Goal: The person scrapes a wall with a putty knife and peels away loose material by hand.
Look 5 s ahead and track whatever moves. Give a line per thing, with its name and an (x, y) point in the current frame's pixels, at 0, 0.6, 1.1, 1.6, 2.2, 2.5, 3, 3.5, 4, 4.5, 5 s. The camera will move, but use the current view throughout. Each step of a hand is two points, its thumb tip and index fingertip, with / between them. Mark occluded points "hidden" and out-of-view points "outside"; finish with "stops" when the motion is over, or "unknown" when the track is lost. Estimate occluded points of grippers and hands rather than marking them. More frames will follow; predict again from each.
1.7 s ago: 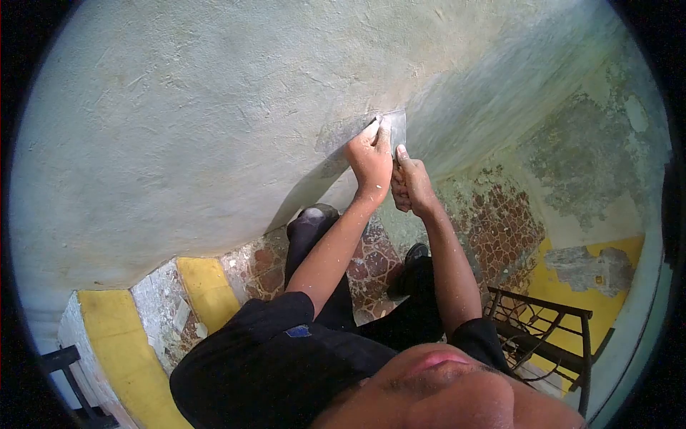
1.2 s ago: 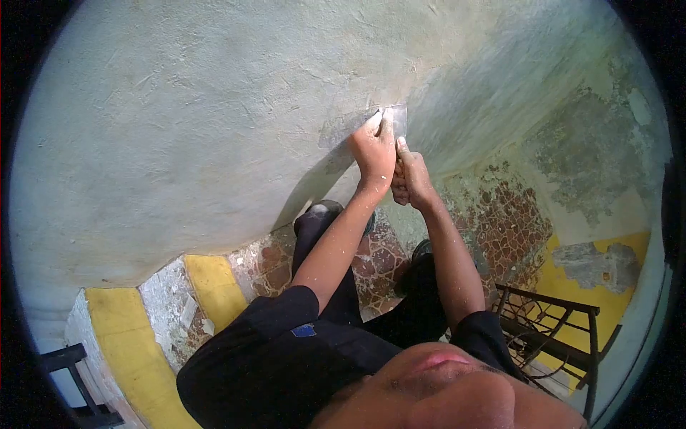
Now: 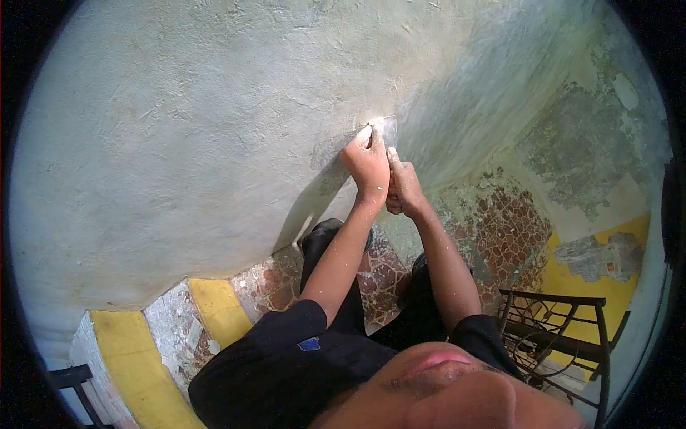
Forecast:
metal putty knife with wooden handle: (388, 143) (402, 116) (408, 146) (408, 144) (414, 142) (407, 138) (406, 138) (405, 138) (402, 120) (405, 142) (404, 139)
left hand: (377, 125)/(376, 133) (396, 117)/(394, 122) (398, 131)/(398, 149) (390, 131)/(390, 150) (396, 131)/(400, 144) (393, 125)/(398, 137) (390, 127)/(396, 141) (389, 128)/(394, 144) (386, 110)/(392, 117) (391, 127)/(393, 144) (390, 122)/(394, 129)
right hand: (393, 147)/(397, 181) (414, 121)/(406, 157) (421, 144)/(425, 171) (416, 148)/(423, 172) (423, 146)/(431, 169) (419, 143)/(422, 166) (415, 145)/(418, 166) (413, 146)/(416, 169) (412, 127)/(412, 152) (414, 148)/(416, 174) (411, 145)/(412, 174)

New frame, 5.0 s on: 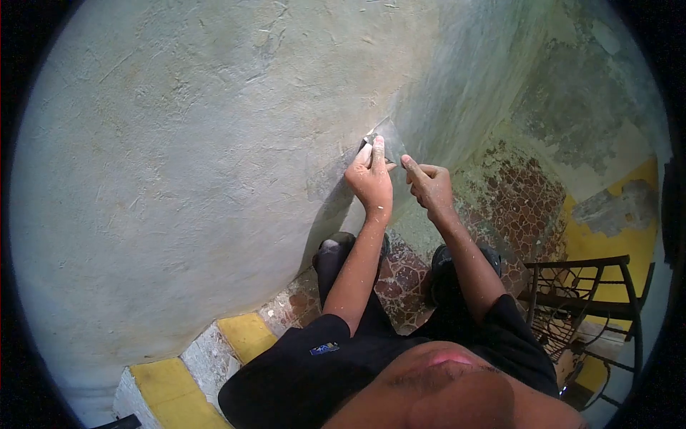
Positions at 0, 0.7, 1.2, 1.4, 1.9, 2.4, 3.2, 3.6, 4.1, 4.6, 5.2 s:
metal putty knife with wooden handle: (396, 152) (421, 121) (403, 145) (400, 143) (438, 102) (408, 135) (421, 103) (420, 121) (404, 119) (432, 102) (422, 89)
left hand: (378, 139)/(384, 144) (415, 123)/(416, 123) (386, 129)/(394, 141) (385, 127)/(391, 137) (429, 82)/(432, 91) (401, 124)/(405, 133) (413, 89)/(414, 97) (417, 118)/(415, 131) (395, 115)/(396, 122) (431, 95)/(427, 107) (415, 85)/(414, 91)
right hand: (404, 157)/(411, 185) (430, 131)/(423, 157) (414, 152)/(416, 180) (408, 151)/(410, 179) (439, 116)/(429, 142) (416, 147)/(418, 181) (427, 120)/(422, 155) (431, 145)/(416, 172) (411, 144)/(397, 172) (437, 129)/(419, 142) (405, 130)/(420, 97)

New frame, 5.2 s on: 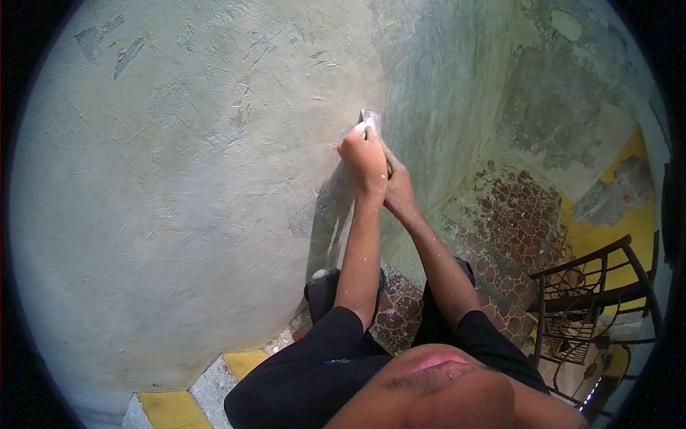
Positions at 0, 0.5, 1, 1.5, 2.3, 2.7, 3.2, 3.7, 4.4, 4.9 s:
metal putty knife with wooden handle: (374, 129) (363, 156) (378, 119) (361, 159) (374, 131) (371, 156) (370, 148) (365, 151) (364, 161) (373, 145)
left hand: (367, 127)/(368, 132) (360, 155)/(359, 161) (372, 117)/(372, 125) (356, 161)/(361, 166) (329, 168)/(363, 150) (328, 168)/(358, 150) (326, 168)/(358, 150) (327, 167)/(355, 152) (334, 165)/(368, 151) (322, 168)/(352, 150)
right hand: (364, 167)/(376, 136) (368, 193)/(371, 159) (370, 154)/(385, 119) (365, 190)/(368, 153) (367, 154)/(377, 118) (378, 184)/(375, 145) (373, 181)/(373, 141) (373, 182)/(371, 141) (376, 188)/(371, 147) (376, 175)/(376, 137)

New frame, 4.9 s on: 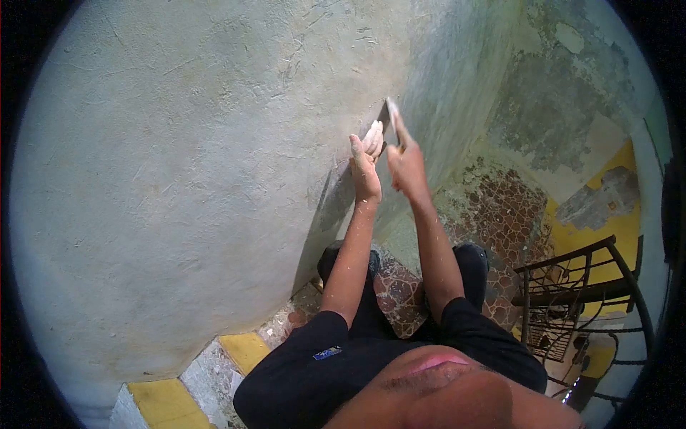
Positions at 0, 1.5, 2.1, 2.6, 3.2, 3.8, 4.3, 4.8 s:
metal putty knife with wooden handle: (396, 122) (397, 112) (385, 112) (377, 138) (381, 124) (369, 142) (376, 128) (374, 136)
left hand: (347, 138)/(372, 126) (363, 138)/(378, 138) (384, 209)/(370, 200) (383, 210)/(367, 213) (388, 207)/(371, 213) (386, 208)/(375, 212) (384, 208)/(372, 204) (390, 209)/(375, 215)
right hand: (397, 150)/(398, 115) (402, 144)/(403, 105) (386, 139)/(392, 97) (381, 169)/(380, 128) (384, 152)/(391, 110) (373, 176)/(375, 133) (381, 160)/(383, 115) (381, 168)/(382, 123)

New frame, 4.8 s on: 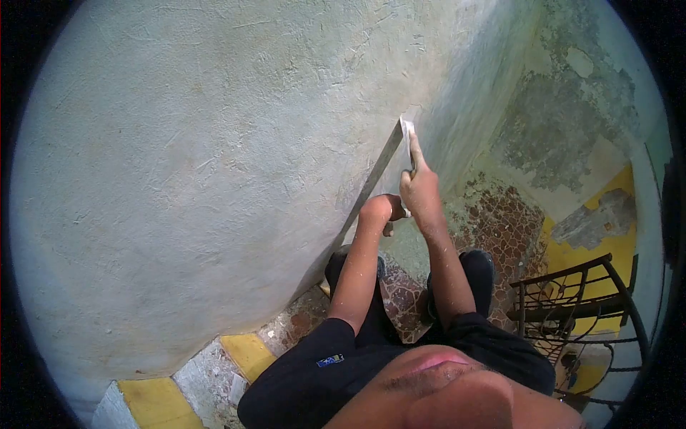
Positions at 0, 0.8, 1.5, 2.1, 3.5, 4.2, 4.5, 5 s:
metal putty knife with wooden handle: (409, 140) (432, 103) (412, 137) (420, 129) (418, 128) (398, 168) stops
left hand: (411, 214)/(394, 219) (415, 213)/(395, 205) (418, 213)/(398, 219) (423, 214)/(403, 222) (409, 202)/(392, 213) (393, 169)/(391, 178) (389, 160)/(390, 165) (389, 154)/(389, 159)
right hand: (413, 172)/(418, 129) (435, 139)/(439, 96) (422, 163)/(419, 122) (429, 159)/(426, 116) (419, 153)/(428, 113) (403, 185)/(403, 156) (397, 182)/(402, 154) (396, 178)/(402, 152)

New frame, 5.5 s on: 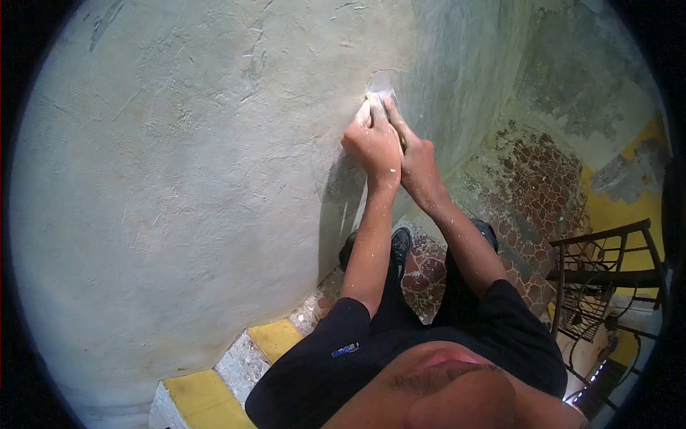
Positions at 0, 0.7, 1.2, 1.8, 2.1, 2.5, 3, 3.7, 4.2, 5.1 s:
metal putty knife with wooden handle: (386, 110) (387, 152) (382, 154) (381, 154) (381, 147) (387, 102) (390, 146) (376, 164) (374, 167) (374, 157)
left hand: (372, 100)/(378, 111) (381, 143)/(387, 150) (370, 147)/(369, 148) (367, 144)/(367, 142) (369, 137)/(369, 136) (377, 92)/(377, 94) (378, 138)/(381, 142) (364, 159)/(366, 161) (364, 160)/(367, 160) (362, 151)/(361, 152)
right hand: (386, 132)/(390, 100) (391, 165)/(388, 135) (385, 171)/(384, 140) (383, 168)/(385, 136) (383, 164)/(384, 131) (384, 124)/(389, 95) (393, 161)/(392, 130) (380, 182)/(377, 151) (375, 181)/(376, 151) (376, 173)/(377, 144)

